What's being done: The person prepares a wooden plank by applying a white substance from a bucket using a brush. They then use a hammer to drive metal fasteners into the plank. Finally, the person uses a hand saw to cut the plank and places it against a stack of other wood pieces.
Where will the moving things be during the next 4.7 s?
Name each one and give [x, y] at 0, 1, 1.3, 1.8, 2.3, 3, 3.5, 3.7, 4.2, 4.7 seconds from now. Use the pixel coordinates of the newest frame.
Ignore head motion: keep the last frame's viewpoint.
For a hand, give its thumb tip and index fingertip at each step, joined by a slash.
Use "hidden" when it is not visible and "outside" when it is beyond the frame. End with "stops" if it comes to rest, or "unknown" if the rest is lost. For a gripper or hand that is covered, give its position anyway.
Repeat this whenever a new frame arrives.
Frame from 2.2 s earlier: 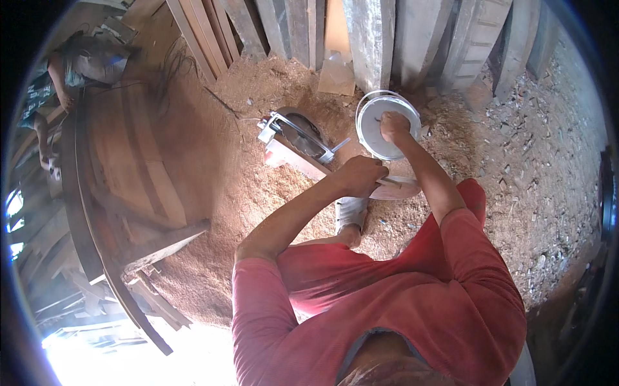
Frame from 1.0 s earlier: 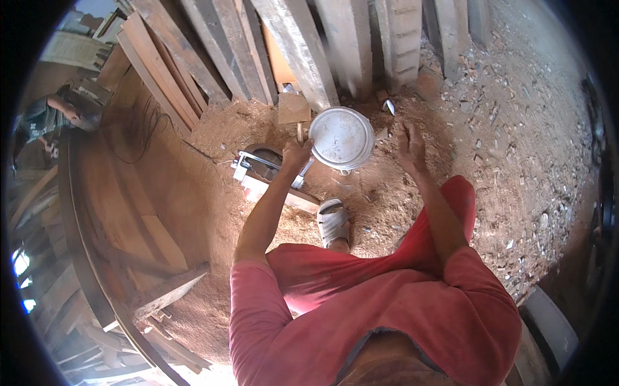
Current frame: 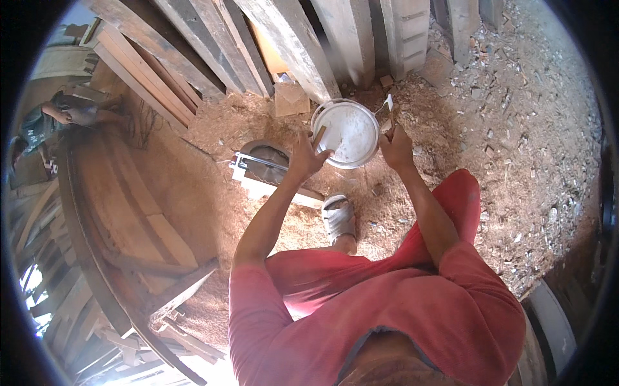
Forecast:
thin wooden glue applicator stick: [392, 113] [392, 114] [380, 124] [366, 136] [355, 119] [316, 135] [314, 129] [311, 121] [298, 143] [339, 126]
short wooden peg: [318, 137] [316, 110] [347, 105] [343, 110] [307, 137] [287, 142] [270, 150] [273, 143] [267, 145] [282, 134]
left hand: [332, 154]/[315, 129] [324, 129]/[321, 119] [340, 126]/[346, 126] [331, 145]/[331, 130] [308, 149]/[293, 149] [283, 158]/[272, 158] [272, 165]/[262, 165] [276, 162]/[267, 162] [273, 157]/[261, 161] [286, 150]/[270, 145]
right hand: [383, 137]/[390, 137] [400, 127]/[403, 124] [396, 133]/[389, 122] [392, 151]/[386, 139] [376, 135]/[371, 125] [345, 149]/[342, 144] [344, 136]/[336, 127] [340, 131]/[333, 120] [326, 150]/[322, 148] [360, 141]/[353, 140]

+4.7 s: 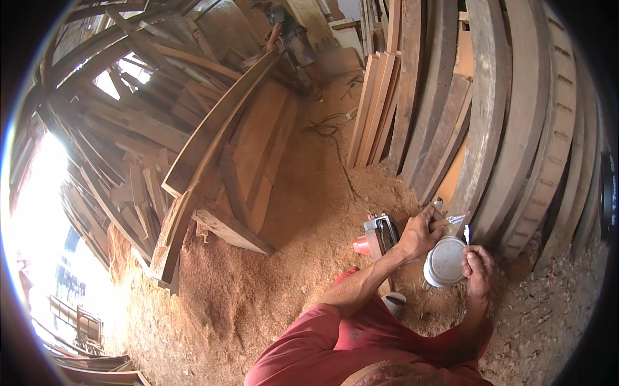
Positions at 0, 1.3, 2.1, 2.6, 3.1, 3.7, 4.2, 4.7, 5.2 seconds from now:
thin wooden glue applicator stick: [468, 240] [463, 236] [459, 232] [466, 226] [455, 230] [477, 228] [475, 223] [458, 226] [444, 234]
short wooden peg: [448, 221] [444, 223] [443, 221] [441, 218] [437, 219] [451, 219] [443, 219] [436, 215] [444, 220]
left hand: [443, 229]/[438, 221] [434, 230]/[428, 219] [437, 229]/[432, 218] [431, 227]/[424, 220] [430, 227]/[424, 225] [436, 220]/[435, 227] [427, 216]/[433, 232] [422, 218]/[418, 232] [429, 218]/[426, 235]
right hand: [471, 253]/[467, 252] [466, 246]/[462, 246] [464, 241]/[462, 240] [470, 236]/[468, 238] [460, 238]/[455, 237] [481, 241]/[477, 237] [480, 233]/[476, 231] [464, 235]/[460, 236] [453, 244]/[452, 243]

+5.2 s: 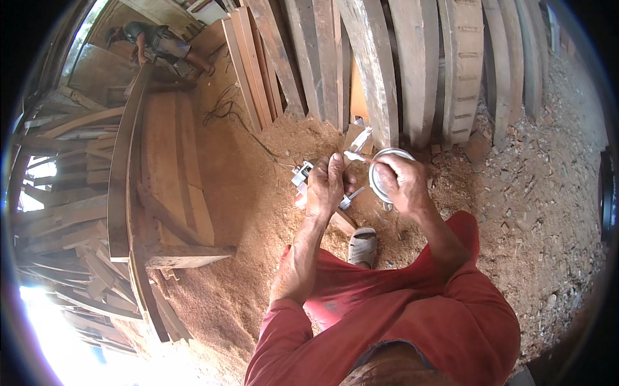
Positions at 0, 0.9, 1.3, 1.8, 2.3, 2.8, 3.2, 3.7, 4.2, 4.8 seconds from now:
thin wooden glue applicator stick: [366, 159] [395, 139] [388, 141] [362, 157] [367, 156] [386, 144] [426, 156] [421, 174] [420, 167] [407, 132]
short wooden peg: [357, 145] [360, 149] [356, 147] [352, 146] [354, 146] [358, 150] [350, 139] [374, 167] [373, 163] [351, 169]
left hand: [338, 152]/[346, 170] [336, 152]/[353, 169] [339, 153]/[347, 168] [340, 159]/[336, 165] [342, 161]/[336, 159] [343, 169]/[344, 164] [351, 153]/[351, 157] [377, 176]/[370, 177] [375, 174]/[371, 175] [352, 178]/[357, 177]
right hand: [381, 166]/[380, 164] [408, 149]/[405, 145] [399, 148]/[397, 151] [377, 165]/[375, 164] [380, 163]/[380, 162] [396, 150]/[399, 152] [421, 168]/[426, 170] [419, 180]/[424, 182] [418, 177]/[425, 181] [397, 142]/[411, 134]

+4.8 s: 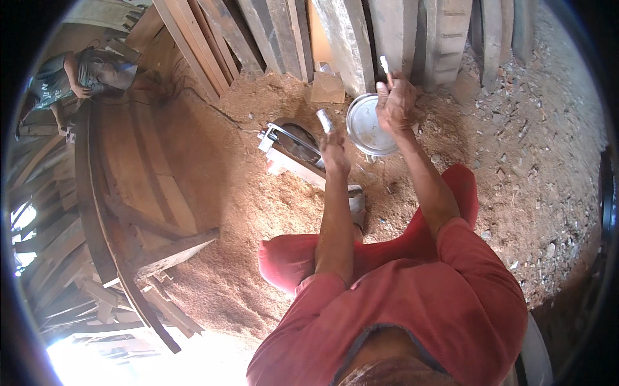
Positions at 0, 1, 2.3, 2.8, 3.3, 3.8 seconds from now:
thin wooden glue applicator stick: [388, 74] [368, 91] [441, 153] hidden hidden hidden
short wooden peg: [326, 123] [301, 114] [302, 79] [21, 177] hidden outside
left hand: [328, 132]/[333, 130] [310, 120]/[313, 119] [292, 102]/[314, 120] unknown
right hand: [377, 87]/[392, 77] [366, 106]/[373, 96] [442, 176]/[450, 174] unknown

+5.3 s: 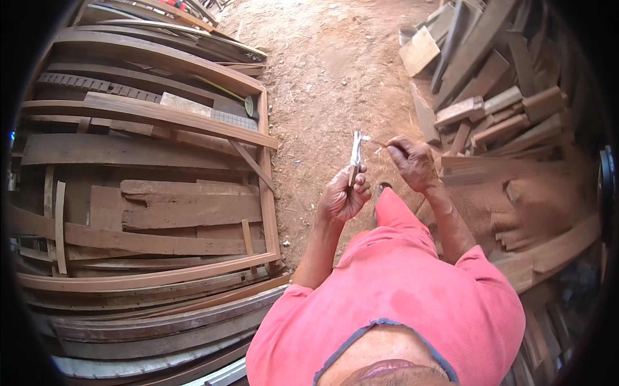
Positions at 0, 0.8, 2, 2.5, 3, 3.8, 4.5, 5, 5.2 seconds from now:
thin wooden glue applicator stick: [375, 141] [304, 33] [389, 62] outside hidden hidden hidden hidden hidden
short wooden peg: [355, 156] [296, 54] outside outside outside outside outside outside outside
left hand: [346, 169]/[362, 170] [297, 53]/[292, 57] outside outside outside outside outside outside outside
right hand: [389, 152]/[390, 149] [313, 33]/[316, 34] [394, 57]/[397, 60] outside [403, 32]/[403, 34] outside outside/[417, 1] outside outside

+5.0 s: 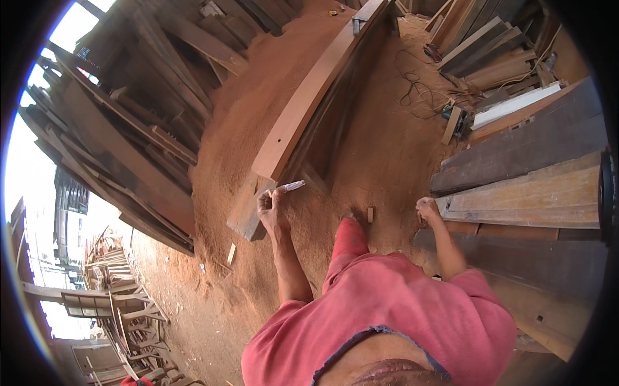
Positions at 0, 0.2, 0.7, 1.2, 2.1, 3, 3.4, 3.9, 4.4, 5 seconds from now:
short wooden peg: [289, 187] [287, 157] [278, 79] [260, 119] [278, 152] [280, 144] stops
heavy dark hammer: [357, 23] [357, 23] [357, 23] [357, 23] [351, 34] [256, 17] [248, 62] [226, 58] [224, 79] [232, 88]
left hand: [275, 192]/[272, 193] [276, 162]/[273, 163] [267, 82]/[265, 83] [254, 125]/[252, 130] [276, 157]/[272, 161] [300, 175]/[307, 179] [302, 155]/[302, 158] [304, 156]/[303, 163] [303, 161]/[302, 161] [301, 174]/[294, 165]
right hand: [418, 203]/[417, 207] [391, 174]/[389, 177] [375, 99]/[377, 102] [372, 42]/[384, 43] [361, 55]/[364, 56] [262, 33]/[261, 36] [263, 93]/[261, 97] [240, 87]/[241, 93] [238, 102]/[242, 107] [254, 107]/[255, 112]

